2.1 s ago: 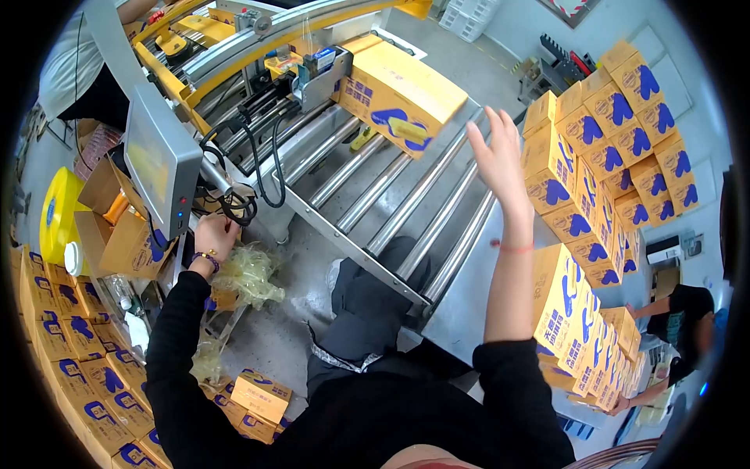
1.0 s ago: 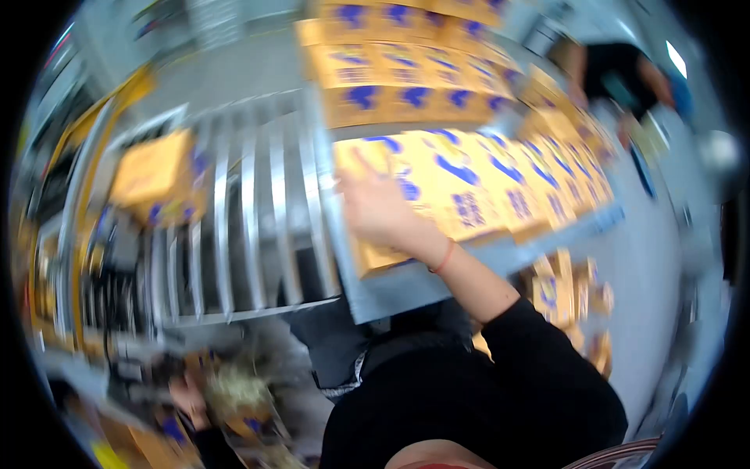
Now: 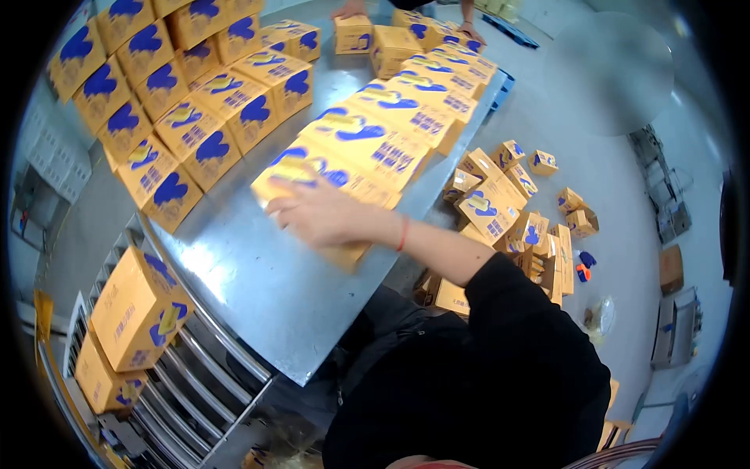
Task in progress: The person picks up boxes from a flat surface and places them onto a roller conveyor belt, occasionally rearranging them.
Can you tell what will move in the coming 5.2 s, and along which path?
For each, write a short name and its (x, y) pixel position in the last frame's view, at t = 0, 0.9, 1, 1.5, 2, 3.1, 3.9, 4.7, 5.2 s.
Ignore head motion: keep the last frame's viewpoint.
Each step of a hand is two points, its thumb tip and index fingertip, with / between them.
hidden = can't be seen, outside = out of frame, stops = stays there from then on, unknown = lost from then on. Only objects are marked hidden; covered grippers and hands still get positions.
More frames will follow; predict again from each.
yellow and blue snack carton: (141, 307) (153, 303) (188, 339) (328, 200) hidden (382, 132) stops
yellow and blue snack carton: (108, 375) (108, 375) (108, 375) (108, 375) (132, 333) (293, 236) (353, 177) stops
yellow and blue snack carton: hidden (102, 436) (102, 436) (102, 436) (102, 436) (102, 436) (203, 403) (286, 226) (286, 226)
yellow and blue snack carton: hidden hidden hidden hidden hidden (108, 379) (108, 379) (243, 295) (239, 300)

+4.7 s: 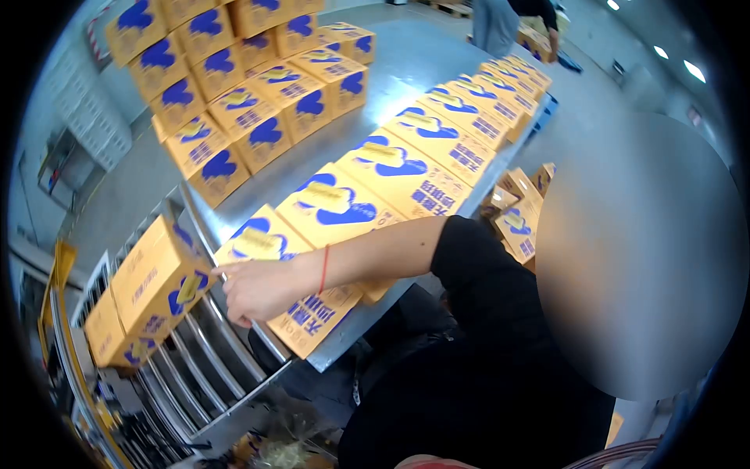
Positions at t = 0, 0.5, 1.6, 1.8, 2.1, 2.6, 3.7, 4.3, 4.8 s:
yellow and blue snack carton: (439, 138) (439, 138) (447, 161) (482, 194) (517, 201) (342, 39) hidden hidden hidden
yellow and blue snack carton: (404, 174) (404, 174) (415, 202) (440, 231) (462, 229) (302, 65) hidden hidden hidden
yellow and blue snack carton: (340, 217) (340, 217) (371, 262) (382, 287) (390, 293) (240, 95) hidden hidden hidden
yellow and blue snack carton: (285, 279) (280, 283) (313, 325) (327, 357) (327, 376) (178, 135) hidden hidden hidden
yellow and blue snack carton: (162, 276) (162, 276) (162, 276) (162, 276) (162, 276) (162, 276) (380, 240) (440, 219) (439, 183)
yellow and blue snack carton: (115, 334) (115, 334) (115, 334) (115, 334) (115, 334) (115, 334) (286, 315) (276, 354) (276, 354)
left hand: (228, 456)/(233, 462) (229, 458)/(235, 464) (280, 360)/(288, 341) (296, 380)/(298, 360) (297, 419)/(294, 384) (126, 133)/(140, 139) (303, 355)/(280, 283) (411, 284)/(372, 241) (407, 352)/(372, 301)
right hand: (251, 314)/(255, 319) (259, 325)/(252, 324) (471, 154)/(480, 151) (499, 186)/(498, 183) (522, 192)/(511, 188) (357, 15)/(356, 19) (428, 249)/(387, 199) (483, 243)/(465, 189) (458, 190)/(474, 145)

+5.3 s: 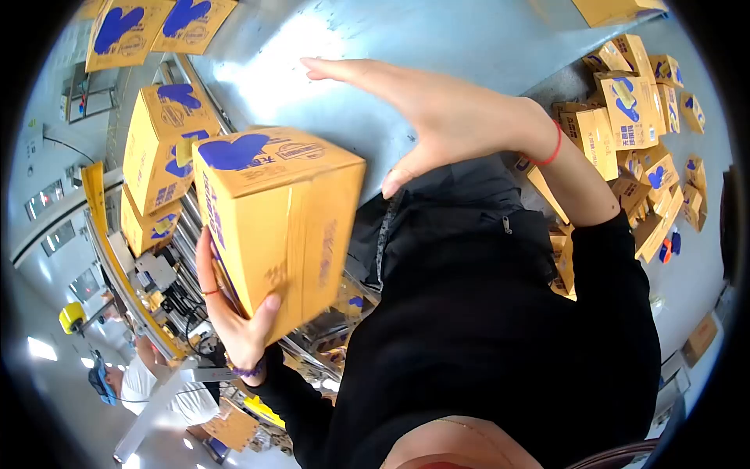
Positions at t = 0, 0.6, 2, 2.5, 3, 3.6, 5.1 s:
yellow and blue snack carton: (275, 223) (371, 123) (555, 76) (642, 166) (649, 125) hidden hidden
yellow and blue snack carton: (168, 141) (168, 141) (168, 141) (168, 141) (256, 6) outside hidden
yellow and blue snack carton: (150, 220) (150, 220) (150, 220) (150, 220) (150, 220) (249, 26) (362, 103)
left hand: (274, 290)/(209, 231) (405, 227)/(318, 124) (370, 35)/(444, 12) (523, 119)/(531, 122) outside (173, 48)/(161, 51) (230, 194)/(219, 185)
right hand: (392, 170)/(327, 53) (408, 85)/outside (673, 121)/(661, 47) (680, 180)/(680, 163) (668, 133)/(666, 116) outside (358, 95)/(306, 43)

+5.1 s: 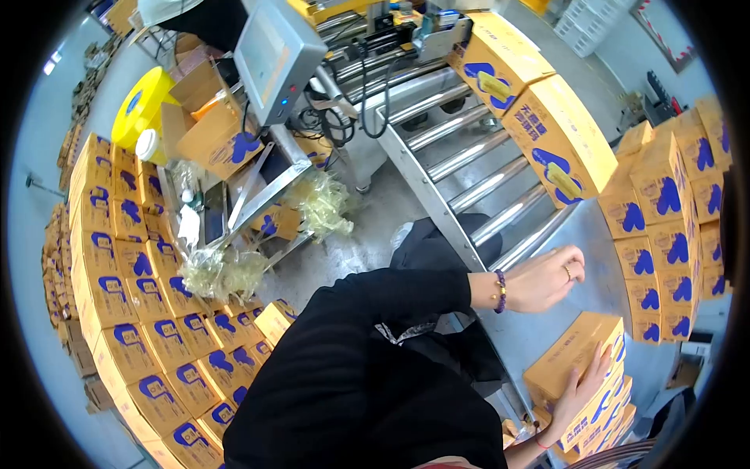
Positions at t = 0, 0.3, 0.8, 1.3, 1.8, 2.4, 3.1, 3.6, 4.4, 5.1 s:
yellow and blue snack carton: (574, 363) (590, 398) (605, 415) stops
yellow and blue snack carton: (560, 138) (560, 138) (596, 209) (590, 288) (542, 361) (543, 417) outside outside (597, 419) (555, 348)
yellow and blue snack carton: (498, 61) (498, 61) (498, 61) (563, 162) (520, 193) (520, 207) (505, 183) (532, 279) (596, 201) (504, 221)
left hand: (568, 284)/(576, 277) (589, 257)/(598, 253) (620, 175)/(617, 153) (636, 209)/(642, 193) (585, 239)/(593, 213) (574, 317)/(582, 317) (570, 241)/(580, 206) (570, 338)/(588, 308) (600, 340)/(597, 260) (545, 334)/(565, 326)
right hand: (579, 364)/(603, 342) (595, 407)/(613, 386) (614, 394)/(626, 387) (585, 327)/(631, 286) (530, 398)/(569, 379) (525, 445)/(560, 442) outside outside (616, 429)/(629, 358) (585, 372)/(610, 345)

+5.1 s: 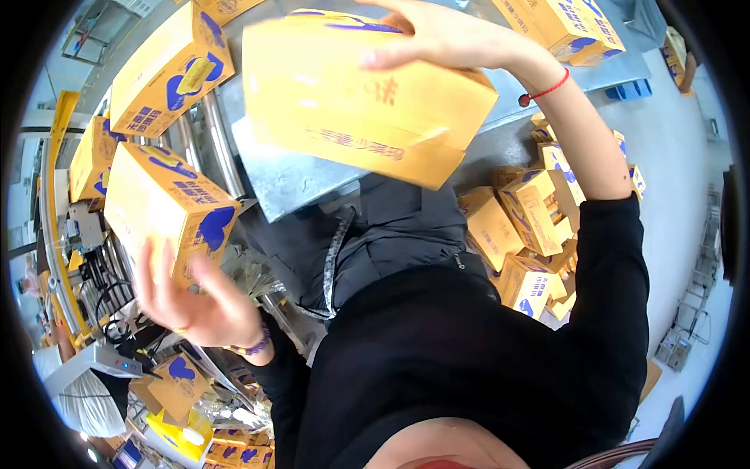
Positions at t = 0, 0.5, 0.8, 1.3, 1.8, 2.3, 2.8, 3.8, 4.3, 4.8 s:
yellow and blue snack carton: (363, 100) (341, 94) (341, 91) (349, 87) (380, 75) (414, 110) (407, 73) (511, 112) (637, 273) (575, 261)
left hand: (193, 241)/(167, 229) (368, 184)/(312, 81) (365, 173)/(313, 81) (363, 172)/(307, 79) (375, 160)/(339, 73) (393, 193)/(384, 102) (357, 125)/(265, 31) (326, 348)/(317, 333) (429, 272)/(427, 264) (450, 270)/(452, 266)
right hand: (363, 74)/(365, 7) (377, 119)/(358, 87) (377, 121)/(377, 106) (333, 4)/outside outside outside unknown

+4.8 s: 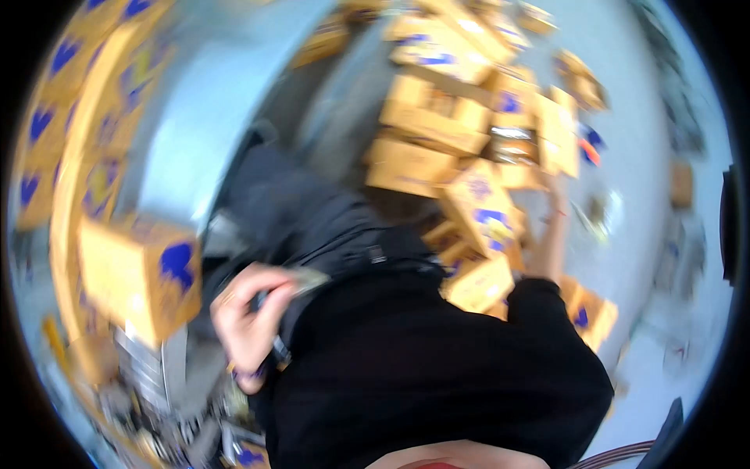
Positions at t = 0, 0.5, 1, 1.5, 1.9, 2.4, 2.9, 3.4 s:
yellow and blue snack carton: (141, 276) (141, 276) (142, 218) (365, 128) (369, 174) (362, 180) (362, 180) hidden
yellow and blue snack carton: (127, 76) (127, 76) (127, 76) (127, 76) (127, 76) (127, 76) (128, 105) hidden
left hand: (288, 282)/(285, 279) (214, 362)/(218, 348) (231, 358)/(239, 345) (206, 320)/(225, 307) (210, 323)/(194, 315) (217, 391)/(216, 381) (218, 380)/(211, 362) (204, 347)/(203, 340)
right hand: (539, 168)/(552, 158) (129, 271)/(96, 244) (119, 248)/(74, 211) (394, 114)/(344, 22) (381, 202)/(345, 173) (81, 175)/(78, 173) (87, 129)/(70, 118) (108, 115)/(90, 92)

